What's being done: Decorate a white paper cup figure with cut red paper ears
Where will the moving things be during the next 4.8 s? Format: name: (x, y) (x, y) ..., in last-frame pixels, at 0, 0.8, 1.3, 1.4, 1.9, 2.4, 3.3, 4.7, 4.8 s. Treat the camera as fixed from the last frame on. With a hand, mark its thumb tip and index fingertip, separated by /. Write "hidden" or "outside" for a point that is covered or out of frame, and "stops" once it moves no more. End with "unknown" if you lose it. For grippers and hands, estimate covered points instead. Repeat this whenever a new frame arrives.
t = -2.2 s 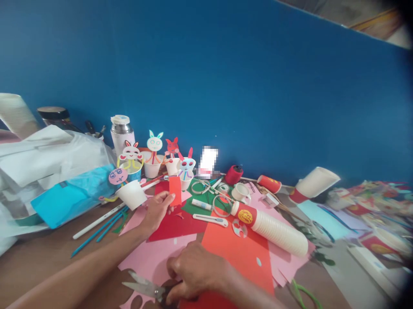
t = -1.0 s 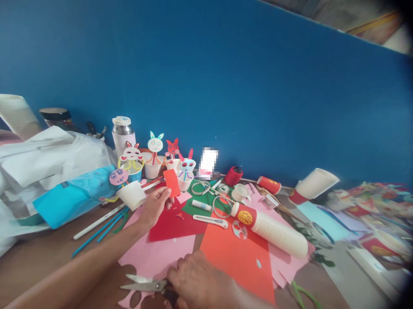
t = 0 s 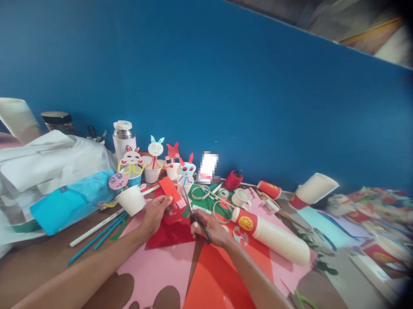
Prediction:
black-handled scissors: (193, 215) (185, 221) stops
small red paper piece: (169, 190) (171, 190) (173, 192) (173, 193) (174, 192) stops
left hand: (173, 198)/(173, 206) (177, 199)/(174, 207) (178, 202)/(177, 210) stops
right hand: (194, 225)/(191, 223) (181, 234)/(181, 229) (184, 231)/(182, 228) (184, 230)/(181, 229) (184, 230)/(181, 228) (186, 229)/(182, 228) (183, 232)/(180, 229) stops

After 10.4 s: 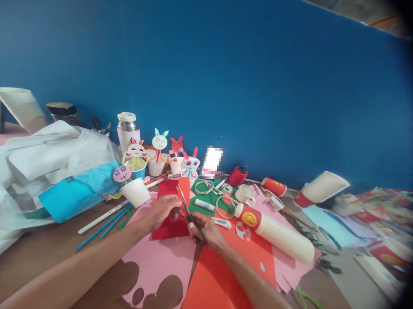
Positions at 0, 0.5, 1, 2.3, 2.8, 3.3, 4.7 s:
black-handled scissors: (190, 215) (191, 216) (192, 217) (191, 217) (191, 216) (191, 216) (201, 209)
small red paper piece: (184, 191) (184, 193) (185, 194) (186, 196) (186, 196) (186, 197) (184, 206)
right hand: (188, 223)/(188, 224) (189, 223)/(188, 224) (190, 223)/(186, 224) (191, 223)/(186, 224) (190, 223)/(186, 225) (190, 223)/(187, 225) (192, 221)/(195, 207)

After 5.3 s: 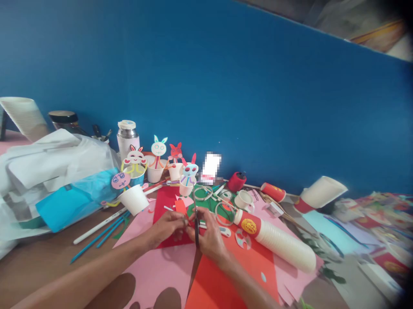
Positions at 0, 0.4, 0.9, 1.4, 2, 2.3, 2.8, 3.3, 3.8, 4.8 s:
black-handled scissors: (196, 220) (203, 215) (205, 212) (192, 221) (190, 224) stops
small red paper piece: (188, 220) (191, 223) (188, 214) (180, 204) stops
left hand: (190, 221)/(186, 231) (191, 223)/(188, 231) (190, 216)/(185, 222) (180, 204)/(177, 208) (180, 206)/(178, 210) (181, 207)/(179, 211) (180, 206)/(177, 211) (180, 207)/(177, 211) stops
right hand: (190, 227)/(193, 213) (195, 221)/(199, 210) (193, 219)/(198, 211) (190, 232)/(188, 225) (187, 236)/(185, 227) (187, 236)/(185, 228) (187, 234)/(186, 230) stops

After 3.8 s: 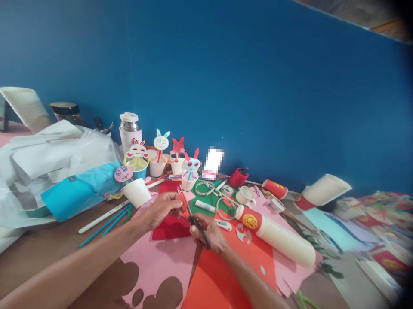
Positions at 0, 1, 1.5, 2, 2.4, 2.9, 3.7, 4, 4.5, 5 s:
black-handled scissors: (193, 218) (193, 218) (194, 216) (184, 227) (175, 242) stops
small red paper piece: (183, 200) (182, 200) (182, 198) (176, 187) (179, 190) (185, 205) (193, 216) (195, 215) stops
left hand: (183, 203)/(181, 207) (184, 204)/(180, 207) (184, 202)/(180, 206) (178, 188)/(175, 194) (181, 193)/(177, 200) (186, 203)/(183, 212) (192, 214)/(191, 223) stops
right hand: (189, 228)/(187, 225) (189, 228)/(186, 224) (189, 224)/(190, 220) (193, 242)/(190, 228) (190, 252)/(186, 247) (190, 236)/(188, 240) (198, 213)/(199, 218) (202, 212)/(203, 217) (196, 214)/(198, 222) (195, 214)/(197, 222)

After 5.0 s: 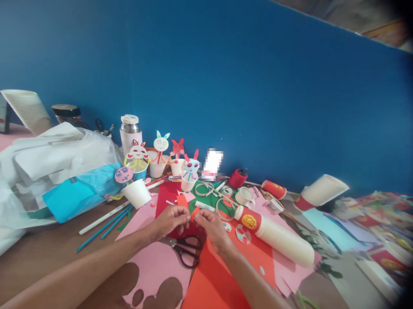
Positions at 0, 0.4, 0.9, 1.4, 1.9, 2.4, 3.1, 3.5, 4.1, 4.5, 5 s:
small red paper piece: (194, 213) (194, 213) (191, 214) (190, 217) (186, 210) (185, 207) (188, 210) (188, 212) (183, 202) (174, 195) (176, 195)
white glue stick: (205, 206) (205, 206) (205, 206) (205, 206) (205, 206) (205, 208) (192, 207) (202, 215) (199, 207) (185, 217) (199, 207)
left hand: (193, 216)/(189, 223) (191, 215)/(190, 221) (191, 221)/(188, 223) (189, 223)/(184, 225) (187, 218)/(184, 218) (187, 212)/(185, 215) (192, 217)/(192, 221) (191, 216)/(191, 219) (187, 208)/(189, 210) (178, 198)/(177, 202) (176, 196)/(177, 200)
right hand: (195, 215)/(197, 223) (195, 214)/(199, 222) (194, 217)/(195, 222) (194, 216)/(195, 224) (221, 205)/(219, 209) (208, 208)/(209, 204) (194, 210)/(190, 204) (206, 200)/(198, 206) (205, 202)/(205, 207) (188, 219)/(190, 218) (202, 207)/(205, 209)

